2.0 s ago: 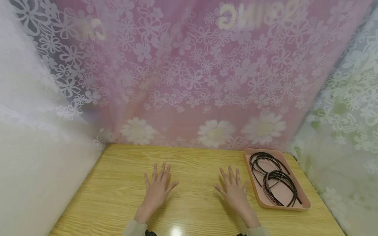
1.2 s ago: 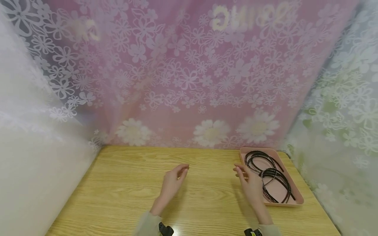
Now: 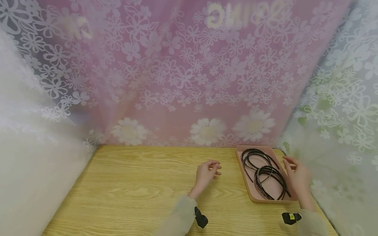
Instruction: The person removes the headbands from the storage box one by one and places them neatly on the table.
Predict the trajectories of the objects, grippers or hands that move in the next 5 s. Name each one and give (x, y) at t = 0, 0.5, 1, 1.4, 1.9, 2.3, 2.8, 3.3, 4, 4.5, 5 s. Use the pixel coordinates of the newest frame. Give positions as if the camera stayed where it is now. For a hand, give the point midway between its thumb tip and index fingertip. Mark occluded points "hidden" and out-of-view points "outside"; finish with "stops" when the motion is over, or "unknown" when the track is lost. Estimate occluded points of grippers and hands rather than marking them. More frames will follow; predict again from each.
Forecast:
pink storage tray: (266, 174) (266, 174) (266, 174) (266, 174) (266, 174) (263, 174) (259, 174) (257, 174) (254, 174) (251, 174) (246, 174)
black toothed headband: (271, 182) (271, 182) (271, 182) (271, 181) (271, 182) (268, 182) (264, 182) (261, 182) (258, 182) (254, 182) (250, 182)
black toothed headband: (258, 167) (258, 167) (258, 167) (258, 166) (258, 167) (255, 166) (252, 167) (249, 167) (246, 167) (244, 167) (239, 167)
left hand: (224, 164) (237, 169) (247, 175) (251, 179) (251, 179) (247, 179) (243, 179) (240, 179) (236, 178) (233, 178) (229, 178)
right hand: (287, 158) (291, 166) (289, 171) (289, 172) (289, 173) (286, 174) (282, 175) (280, 175) (278, 176) (274, 175) (269, 175)

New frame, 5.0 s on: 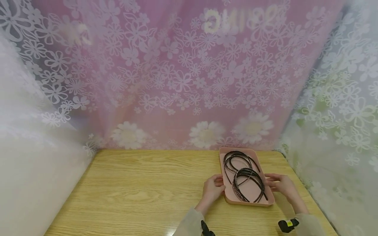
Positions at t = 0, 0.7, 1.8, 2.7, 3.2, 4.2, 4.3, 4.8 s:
pink storage tray: (246, 176) (242, 177) (233, 176) (226, 175) (221, 175) (210, 174) (209, 174) (204, 174)
black toothed headband: (249, 184) (245, 185) (236, 184) (229, 183) (225, 183) (214, 182) (213, 182) (208, 182)
black toothed headband: (239, 169) (235, 170) (227, 169) (220, 168) (216, 168) (206, 167) (205, 167) (200, 168)
left hand: (228, 180) (224, 180) (214, 181) (208, 180) (204, 179) (193, 179) (192, 179) (187, 179)
right hand: (269, 177) (265, 178) (255, 177) (248, 176) (244, 175) (233, 175) (233, 175) (228, 175)

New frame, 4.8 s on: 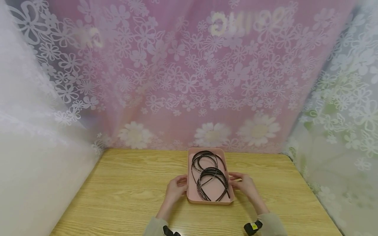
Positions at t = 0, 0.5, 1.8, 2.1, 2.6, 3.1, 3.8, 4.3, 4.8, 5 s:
pink storage tray: (209, 175) (202, 175) (199, 176) (198, 176) (199, 176) (199, 176) (198, 176) (198, 181) stops
black toothed headband: (213, 183) (206, 183) (203, 184) (203, 184) (203, 184) (202, 184) (203, 184) (203, 188) stops
black toothed headband: (205, 168) (199, 169) (195, 169) (195, 169) (195, 169) (195, 169) (195, 169) (195, 173) stops
left hand: (192, 180) (185, 180) (181, 182) (181, 182) (181, 181) (181, 182) (181, 181) (181, 186) stops
right hand: (232, 177) (226, 177) (223, 177) (223, 177) (223, 177) (220, 175) (219, 178) (220, 183) stops

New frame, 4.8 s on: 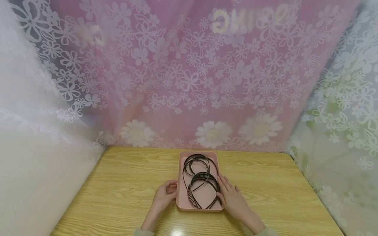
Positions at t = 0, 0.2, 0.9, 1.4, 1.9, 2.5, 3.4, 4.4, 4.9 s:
black toothed headband: (204, 189) (204, 189) (204, 189) (203, 189) (203, 186) (201, 181) (204, 172) (192, 165) (185, 166)
left hand: (182, 187) (182, 185) (193, 172) (199, 177) (198, 175) (196, 170) (194, 164) (182, 158) (176, 159)

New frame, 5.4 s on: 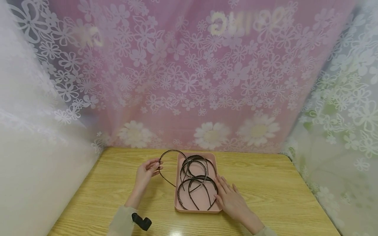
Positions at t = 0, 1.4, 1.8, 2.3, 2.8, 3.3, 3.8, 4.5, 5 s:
black toothed headband: (174, 167) (140, 168) (133, 171) (130, 172) (129, 170) (126, 167) stops
left hand: (164, 160) (131, 163) (125, 165) (122, 167) (122, 165) (119, 163) (118, 164) (127, 153) (144, 158)

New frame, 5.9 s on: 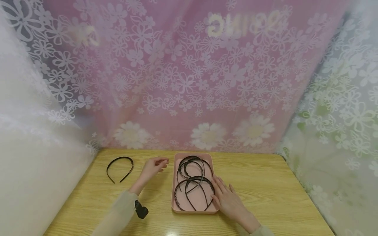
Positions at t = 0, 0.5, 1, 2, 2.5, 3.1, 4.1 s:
black toothed headband: (190, 175) (190, 175) (190, 175) (191, 174) (191, 167) (191, 162) (184, 175)
left hand: (173, 160) (185, 159) (191, 159) (189, 158) (188, 151) (185, 151) (179, 161)

